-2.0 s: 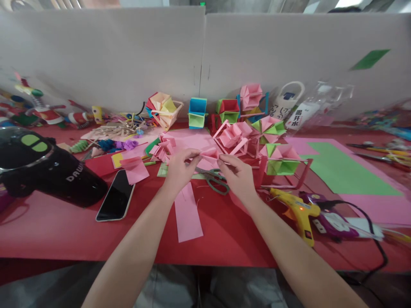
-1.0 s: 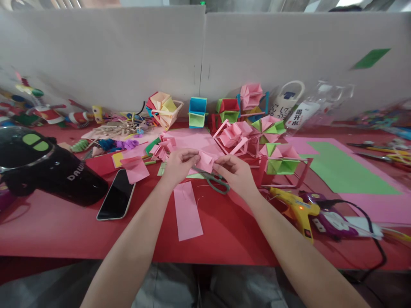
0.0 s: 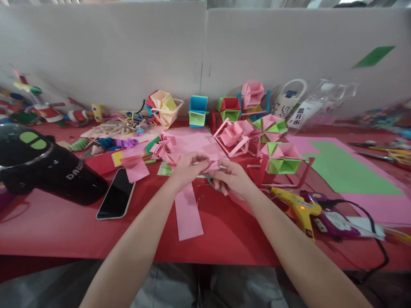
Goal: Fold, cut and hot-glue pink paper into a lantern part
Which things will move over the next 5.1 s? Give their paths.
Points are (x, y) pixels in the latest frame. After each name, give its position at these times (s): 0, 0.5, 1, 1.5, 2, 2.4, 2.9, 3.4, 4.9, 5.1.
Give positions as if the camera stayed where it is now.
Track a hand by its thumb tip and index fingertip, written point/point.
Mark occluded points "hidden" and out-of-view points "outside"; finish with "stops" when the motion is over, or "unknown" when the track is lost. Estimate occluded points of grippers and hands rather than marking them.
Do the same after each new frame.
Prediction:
folded pink paper piece: (211, 166) (213, 163) (214, 163) (213, 162) (216, 162) (212, 164) (215, 165) (216, 171) (208, 181) (207, 182)
left hand: (209, 164)/(210, 159) (213, 171)/(215, 157) (211, 175)/(215, 157) (214, 167)/(215, 157) (213, 168)/(215, 158) (212, 172)/(216, 160) (218, 169)/(216, 169) (216, 170)/(219, 169) (214, 172)/(208, 178) (213, 171)/(210, 179)
right hand: (209, 171)/(215, 172) (213, 167)/(215, 169) (211, 169)/(212, 168) (213, 166)/(214, 169) (218, 162)/(224, 162) (217, 167)/(220, 168) (218, 166)/(224, 170) (219, 169)/(224, 173) (212, 180)/(217, 186) (210, 180)/(215, 186)

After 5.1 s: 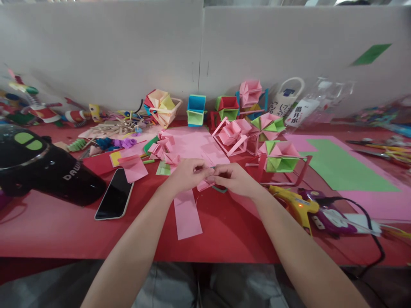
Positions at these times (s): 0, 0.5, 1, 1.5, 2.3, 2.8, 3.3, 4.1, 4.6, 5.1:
folded pink paper piece: (205, 181) (205, 181) (205, 179) (201, 165) (209, 161) (214, 159) (210, 159) (211, 159) (210, 161) (208, 164)
folded pink paper piece: hidden hidden hidden hidden (172, 159) (175, 151) (188, 152) (197, 159) (198, 161) (201, 167)
left hand: (212, 170)/(209, 178) (209, 168)/(209, 173) (207, 166)/(206, 173) (198, 154)/(197, 161) (216, 168)/(209, 166) (187, 155)/(181, 149) (182, 144)/(183, 148) (194, 149)/(194, 155) (194, 151)/(195, 158) (198, 154)/(200, 163)
right hand: (209, 179)/(214, 185) (208, 178)/(217, 184) (208, 174)/(213, 181) (213, 162)/(210, 168) (214, 160)/(218, 167) (216, 158)/(219, 165) (216, 159)/(218, 165) (219, 160)/(216, 160) (219, 161)/(215, 162) (215, 163)/(211, 161)

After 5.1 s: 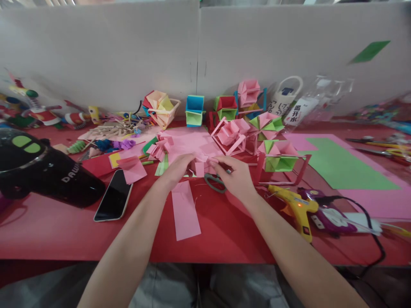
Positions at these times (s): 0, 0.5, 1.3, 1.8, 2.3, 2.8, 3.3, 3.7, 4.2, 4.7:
folded pink paper piece: (206, 164) (206, 164) (206, 164) (207, 162) (178, 139) (137, 136) (145, 135) stops
folded pink paper piece: (198, 168) (201, 168) (201, 168) (202, 167) (173, 141) (134, 136) (142, 136) stops
green-handled scissors: (212, 180) (212, 180) (212, 180) (212, 180) (212, 180) (205, 172) (205, 173) (206, 171) (209, 161) (204, 173)
left hand: (196, 155)/(198, 164) (200, 157)/(204, 163) (201, 156)/(205, 162) (201, 155)/(204, 162) (174, 141)/(173, 143) (158, 140)/(157, 139) (189, 174)/(187, 159) (187, 173)/(186, 165) (182, 168)/(185, 169) (175, 159)/(180, 160)
right hand: (212, 163)/(209, 161) (212, 163)/(209, 162) (213, 165)/(212, 167) (213, 164)/(212, 166) (212, 164)/(210, 159) (208, 177)/(208, 169) (213, 180)/(211, 175) (213, 178)/(216, 174) (214, 168)/(220, 165) (215, 169)/(220, 168)

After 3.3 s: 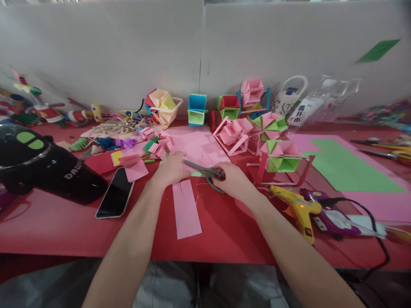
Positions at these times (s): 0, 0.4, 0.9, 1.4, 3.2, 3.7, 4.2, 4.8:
green-handled scissors: (207, 172) (208, 170) (212, 160) (206, 172) (212, 160) stops
large pink paper sheet: (196, 149) (196, 149) (196, 149) (193, 148) hidden hidden (196, 142) (225, 113)
left hand: (190, 173)/(188, 158) (188, 172)/(188, 164) (184, 167)/(187, 168) (177, 158)/(181, 159) unknown
right hand: (214, 180)/(213, 175) (215, 178)/(217, 173) (216, 167)/(222, 165) (217, 168)/(221, 168) (213, 164)/(212, 162) unknown

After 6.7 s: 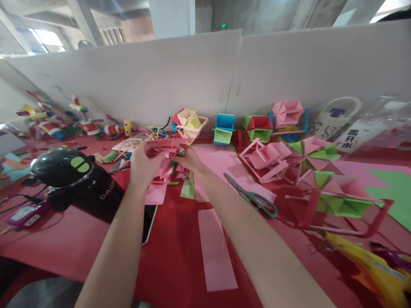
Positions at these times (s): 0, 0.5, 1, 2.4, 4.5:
large pink paper sheet: (166, 143) (175, 142) (174, 168) stops
bunch of folded pink paper pieces: (168, 165) (168, 165) (176, 163) (229, 191) (222, 188)
left hand: (164, 151)/(164, 147) (169, 156)/(166, 151) (173, 160)/(170, 153) (220, 170)/(218, 172) (87, 168)/(50, 144)

